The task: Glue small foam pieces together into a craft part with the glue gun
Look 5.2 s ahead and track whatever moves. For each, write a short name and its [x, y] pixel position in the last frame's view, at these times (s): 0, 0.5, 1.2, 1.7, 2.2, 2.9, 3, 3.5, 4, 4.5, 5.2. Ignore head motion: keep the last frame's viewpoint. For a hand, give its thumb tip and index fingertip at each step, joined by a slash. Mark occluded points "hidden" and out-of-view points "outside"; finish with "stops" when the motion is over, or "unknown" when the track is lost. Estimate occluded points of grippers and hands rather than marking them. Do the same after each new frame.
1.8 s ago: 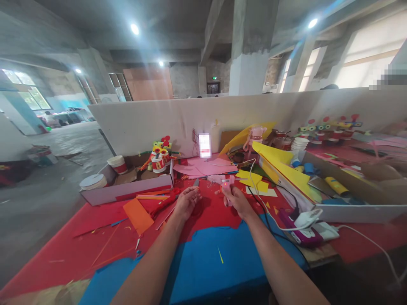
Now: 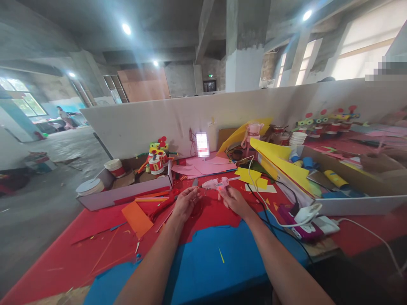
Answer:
pink hot glue gun: [218, 184] [218, 184] [218, 183] [218, 183] [219, 183] [219, 183] [220, 181] [226, 183] [229, 188] stops
left hand: [198, 189]/[196, 188] [199, 189]/[196, 188] [198, 190]/[196, 188] [199, 190]/[197, 188] [198, 190]/[196, 188] [198, 189]/[196, 188] [198, 189]/[196, 187] [197, 189]/[196, 187] [199, 190]/[198, 188] [205, 193]/[204, 192] [208, 193]/[207, 193]
right hand: [219, 189]/[221, 198] [220, 189]/[222, 198] [220, 189]/[222, 198] [220, 189]/[222, 198] [220, 188]/[222, 198] [221, 187]/[223, 198] [222, 187]/[223, 197] [224, 186]/[227, 194] [204, 195]/[203, 182] [207, 195]/[205, 193] [208, 193]/[207, 194]

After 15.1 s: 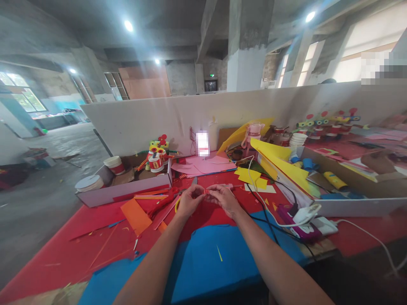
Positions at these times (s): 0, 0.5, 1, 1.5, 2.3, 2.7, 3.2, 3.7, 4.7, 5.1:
left hand: [206, 196]/[204, 192] [207, 197]/[206, 195] [207, 197]/[207, 195] [205, 196]/[206, 195] [207, 198]/[206, 196] [207, 193]/[206, 190] [207, 197]/[208, 191] [207, 195]/[204, 193] [201, 188]/[200, 188] [200, 188]/[200, 189]
right hand: [208, 191]/[207, 191] [207, 194]/[204, 194] [206, 193]/[206, 194] [207, 193]/[205, 194] [207, 195]/[207, 194] [209, 189]/[210, 189] [207, 193]/[208, 193] [207, 194]/[207, 193] [215, 186]/[215, 185] [228, 195]/[234, 196]

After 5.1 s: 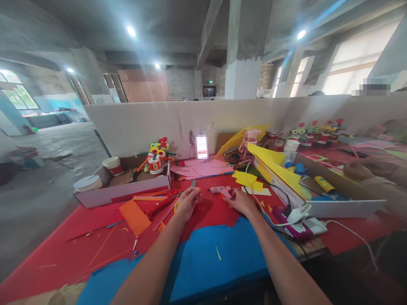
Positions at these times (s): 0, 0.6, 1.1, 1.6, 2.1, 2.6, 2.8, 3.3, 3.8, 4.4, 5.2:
pink hot glue gun: [224, 191] [222, 179] [222, 174] [217, 181] [217, 181] [218, 181] [221, 181] [223, 181] [219, 182] stops
thin red foam strip piece: [199, 195] [196, 194] [198, 196] [204, 199] [206, 199] [208, 200] [210, 198] [210, 196] [209, 195] [208, 197] [194, 194]
left hand: [200, 190]/[199, 191] [195, 188]/[195, 189] [198, 189]/[198, 191] [206, 194]/[203, 197] [208, 196]/[207, 200] [209, 200]/[207, 198] [210, 199]/[209, 195] [212, 199]/[206, 192] [211, 197]/[207, 197] [208, 194]/[206, 194] [194, 188]/[192, 189]
right hand: [226, 197]/[231, 198] [219, 186]/[217, 186] [219, 186]/[219, 186] [206, 196]/[210, 192] [208, 195]/[211, 192] [208, 194]/[212, 192] [211, 191]/[214, 190] [212, 189]/[215, 188] [210, 192]/[213, 191] [210, 193]/[211, 191] [217, 185]/[216, 195]

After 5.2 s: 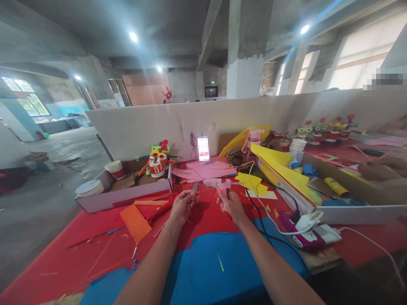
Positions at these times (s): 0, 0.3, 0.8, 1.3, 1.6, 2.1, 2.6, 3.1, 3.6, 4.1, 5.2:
pink hot glue gun: [220, 185] [219, 185] [218, 188] [217, 188] [217, 187] [218, 188] [218, 187] [217, 187] [219, 187] [219, 186] [226, 193]

